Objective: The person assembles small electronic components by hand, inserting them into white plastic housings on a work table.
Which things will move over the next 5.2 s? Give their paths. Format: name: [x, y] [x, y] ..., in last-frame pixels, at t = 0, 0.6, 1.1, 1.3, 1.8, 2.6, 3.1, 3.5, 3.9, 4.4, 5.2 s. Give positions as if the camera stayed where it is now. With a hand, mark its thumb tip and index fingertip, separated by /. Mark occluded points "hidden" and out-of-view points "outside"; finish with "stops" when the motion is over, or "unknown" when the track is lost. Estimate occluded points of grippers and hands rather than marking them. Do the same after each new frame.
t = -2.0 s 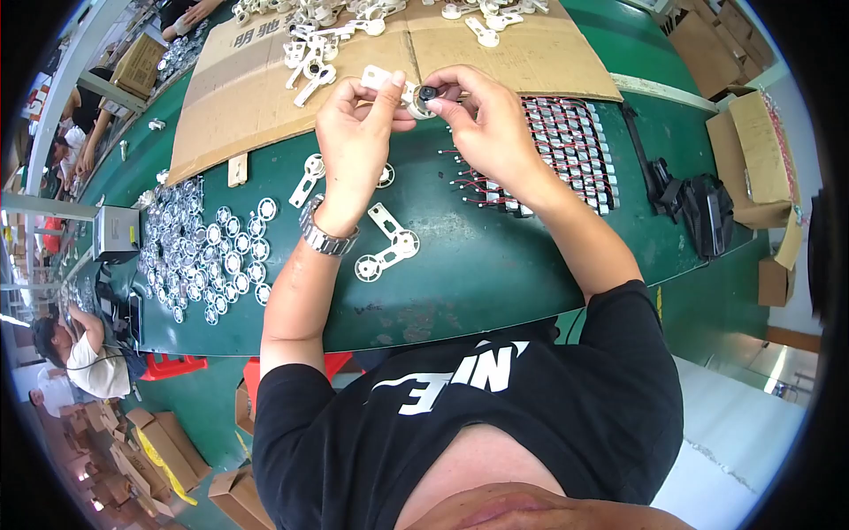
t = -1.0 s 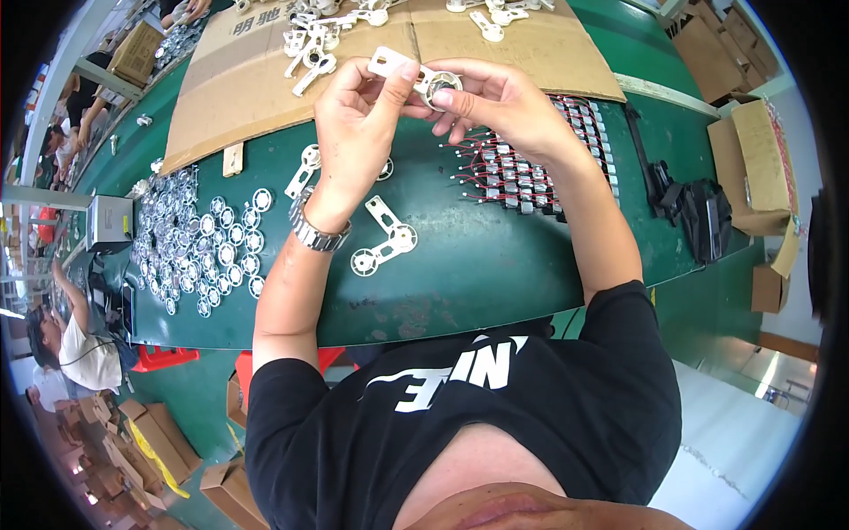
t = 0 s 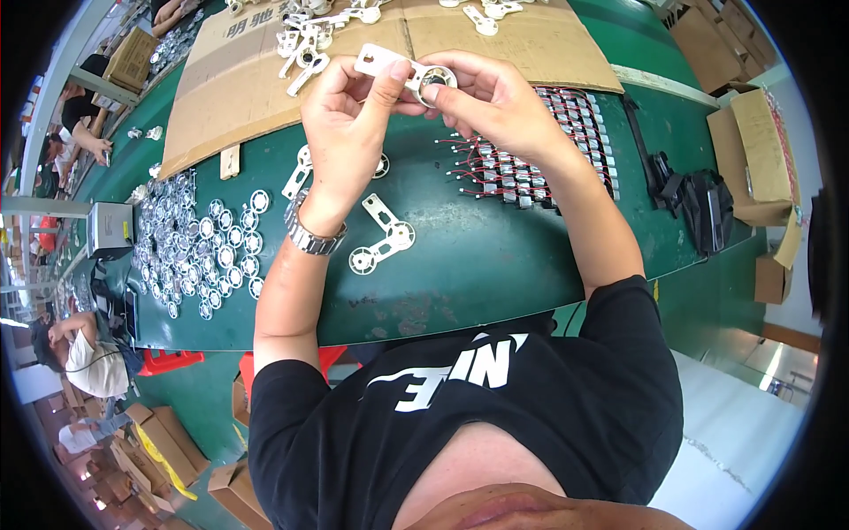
white plastic housing: [406, 73] [416, 77] [309, 51] [303, 73] stops
small motor with wires: [435, 85] [444, 87] [325, 56] hidden hidden hidden hidden hidden hidden hidden hidden
white plastic housing: [297, 172] [297, 172] [297, 172] [297, 172] [330, 148] [421, 72] [388, 71] [386, 64] [396, 73] [395, 75] [414, 96]
small motor with wires: hidden hidden [511, 198] [511, 198] [527, 202] [543, 184] [465, 47] [472, 63] [455, 76] [436, 76] [443, 96]
left hand: [400, 70]/[396, 71] [414, 81]/[407, 76] [305, 44]/[299, 58] [322, 85]/[307, 83] [328, 157]/[325, 143] [397, 58]/[418, 66] [383, 81]/[386, 59] [378, 75]/[383, 50] [390, 85]/[395, 58] [394, 88]/[397, 64] [408, 108]/[412, 83]
right hand: [428, 93]/[412, 80] [438, 82]/[418, 77] [467, 111]/[456, 95] [522, 139]/[513, 124] [535, 211]/[533, 197] [545, 197]/[548, 173] [464, 62]/[459, 33] [474, 70]/[470, 47] [453, 85]/[450, 64] [439, 93]/[441, 72] [453, 106]/[452, 92]

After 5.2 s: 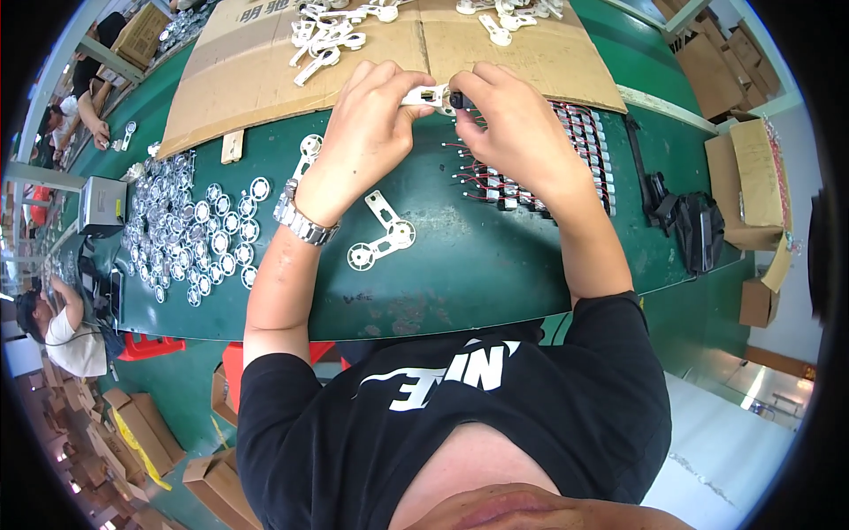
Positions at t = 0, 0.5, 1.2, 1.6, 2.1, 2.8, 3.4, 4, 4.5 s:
white plastic housing: [430, 97] [418, 83] [435, 90] [442, 92] [442, 90] [402, 69] [324, 67] stops
small motor with wires: [459, 99] [452, 86] [461, 93] [467, 93] [466, 92] [421, 70] [342, 63] stops
white plastic housing: hidden hidden hidden hidden hidden [366, 151] [365, 148] [416, 106] [441, 91]
small motor with wires: hidden hidden hidden hidden hidden [503, 202] [503, 202] [517, 216] [536, 162]
left hand: [422, 109]/[428, 85] [413, 94]/[419, 69] [413, 100]/[434, 77] [420, 103]/[441, 78] [413, 98]/[438, 74] [389, 76]/[394, 57] [366, 169]/[352, 152] [411, 122]/[397, 103] [429, 100]/[429, 82]
right hand: [466, 110]/[467, 97] [461, 97]/[458, 80] [460, 98]/[438, 79] [451, 91]/[438, 83] [453, 102]/[441, 84] [464, 86]/[458, 64] [548, 175]/[547, 167] [518, 219]/[515, 203] [534, 160]/[536, 133]

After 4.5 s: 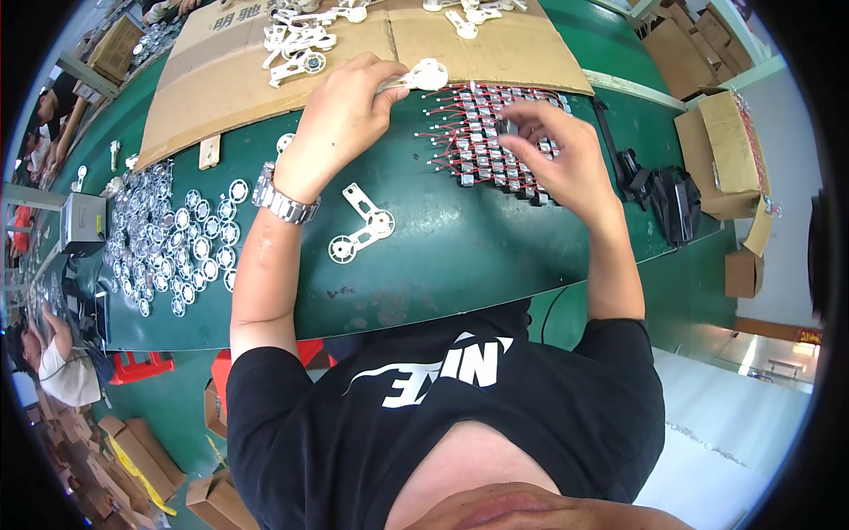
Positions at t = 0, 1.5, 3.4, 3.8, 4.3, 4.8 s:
white plastic housing: [413, 79] [387, 80] [402, 84] [320, 58] [296, 67] [296, 67]
small motor with wires: [507, 129] [425, 80] [424, 80] [337, 54] [312, 63] [312, 63]
left hand: [401, 91]/[400, 75] [385, 80]/[390, 60] [391, 76]/[399, 64] [313, 62]/[310, 57] [322, 148]/[308, 128] [331, 149]/[321, 119]
right hand: [506, 141]/[505, 115] [422, 95]/[423, 73] [415, 91]/[410, 79] [438, 73]/[430, 54] [466, 134]/[458, 122] [479, 196]/[475, 179]

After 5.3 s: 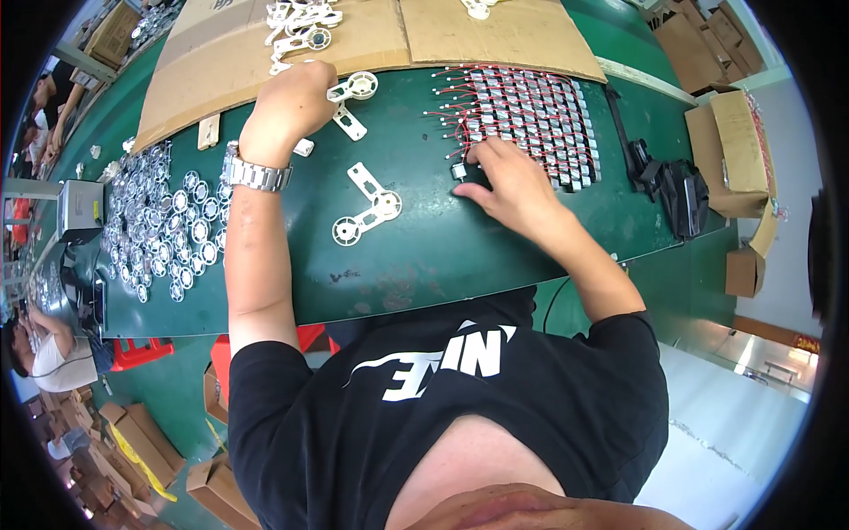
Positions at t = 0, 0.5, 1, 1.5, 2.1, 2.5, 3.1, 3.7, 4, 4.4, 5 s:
white plastic housing: [345, 90] [361, 85] [371, 47] [380, 55] [395, 70] [407, 80] [409, 76] [415, 87] [411, 90] [416, 88] [410, 78]
small motor with wires: [459, 171] [454, 167] [454, 56] [458, 48] [434, 74] [443, 78] [440, 74] [446, 87] [445, 89] [450, 86] [446, 78]
left hand: [318, 102]/[322, 88] [346, 103]/[349, 83] [358, 60]/[367, 36] [365, 64]/[378, 42] [382, 84]/[392, 68] [385, 96]/[405, 74] [386, 88]/[400, 70] [391, 97]/[417, 69] [390, 97]/[412, 73] [391, 99]/[412, 73] [389, 88]/[412, 62]
right hand: [464, 188]/[476, 161] [457, 176]/[459, 157] [452, 63]/[449, 48] [459, 52]/[461, 44] [432, 89]/[438, 67] [445, 93]/[440, 73] [445, 81]/[447, 40] [445, 95]/[430, 74] [446, 99]/[430, 76] [444, 92]/[433, 75] [440, 83]/[431, 71]

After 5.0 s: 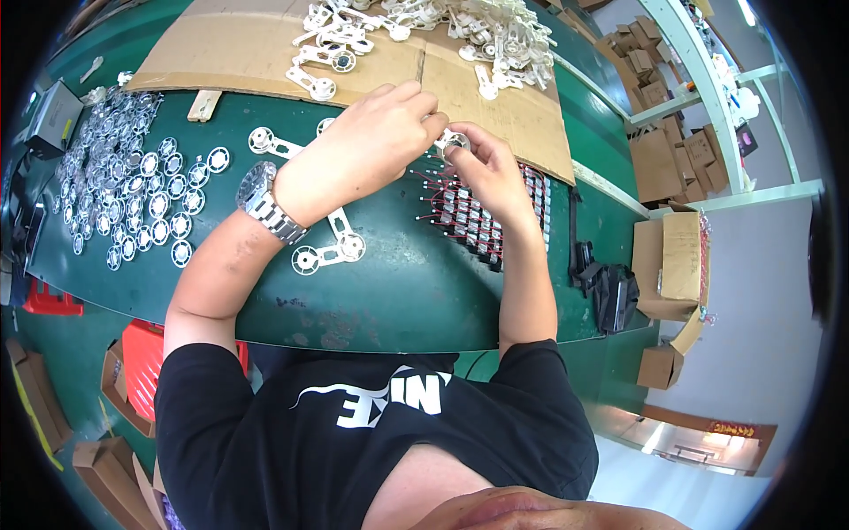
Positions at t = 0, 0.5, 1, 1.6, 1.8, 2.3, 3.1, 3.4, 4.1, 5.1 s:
white plastic housing: [442, 142] [355, 69] [344, 71] [344, 71] [344, 71] hidden hidden hidden hidden hidden
white plastic housing: [326, 129] [326, 129] [359, 140] [414, 112] [420, 110] [434, 120] [451, 77] [471, 98] [488, 126] [488, 128]
small motor with wires: hidden hidden [459, 226] [457, 231] [453, 234] [463, 215] [468, 144] [455, 156] [443, 139] [456, 129]
left hand: [405, 137]/[436, 122] [344, 84]/[367, 69] [343, 140]/[348, 124] [403, 121]/[412, 96] [406, 114]/[423, 94] [410, 120]/[423, 106] [396, 73]/[408, 50] [410, 94]/[422, 67] [425, 123]/[438, 96] [426, 125]/[437, 98]
right hand: [444, 147]/[438, 133] [470, 145]/[459, 130] [465, 223]/[463, 211] [444, 242]/[452, 224] [451, 246]/[461, 231] [445, 224]/[450, 209] [463, 136]/[457, 134] [454, 147]/[456, 155] [438, 146]/[444, 135] [453, 140]/[463, 133]

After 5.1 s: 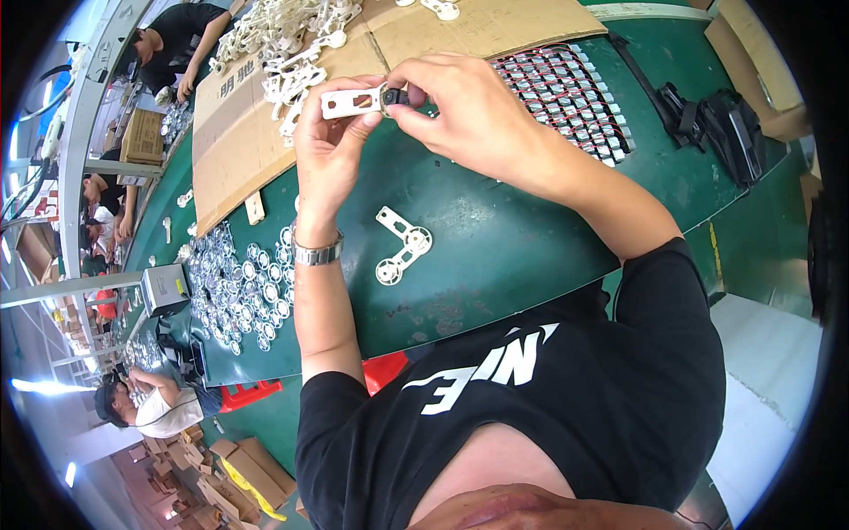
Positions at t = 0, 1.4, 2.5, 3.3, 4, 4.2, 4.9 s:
white plastic housing: [361, 101] [351, 99] [357, 101] [357, 106] [326, 96] [309, 110] [309, 110]
small motor with wires: [394, 97] [385, 94] [391, 103] [393, 108] [345, 97] hidden hidden
white plastic housing: [325, 197] [325, 197] [325, 197] [325, 197] [325, 197] [325, 197] [318, 153]
left hand: [377, 112]/[362, 86] [354, 113]/[331, 79] [307, 111]/[317, 105] [317, 114]/[321, 106] [292, 98]/[299, 102] [269, 110]/[273, 114] [320, 145]/[317, 139]
right hand: [399, 108]/[407, 91] [379, 110]/[352, 85] [383, 113]/[366, 105] [382, 112]/[372, 110] [402, 87]/[386, 78] [407, 85]/[394, 89] [520, 146]/[520, 143]

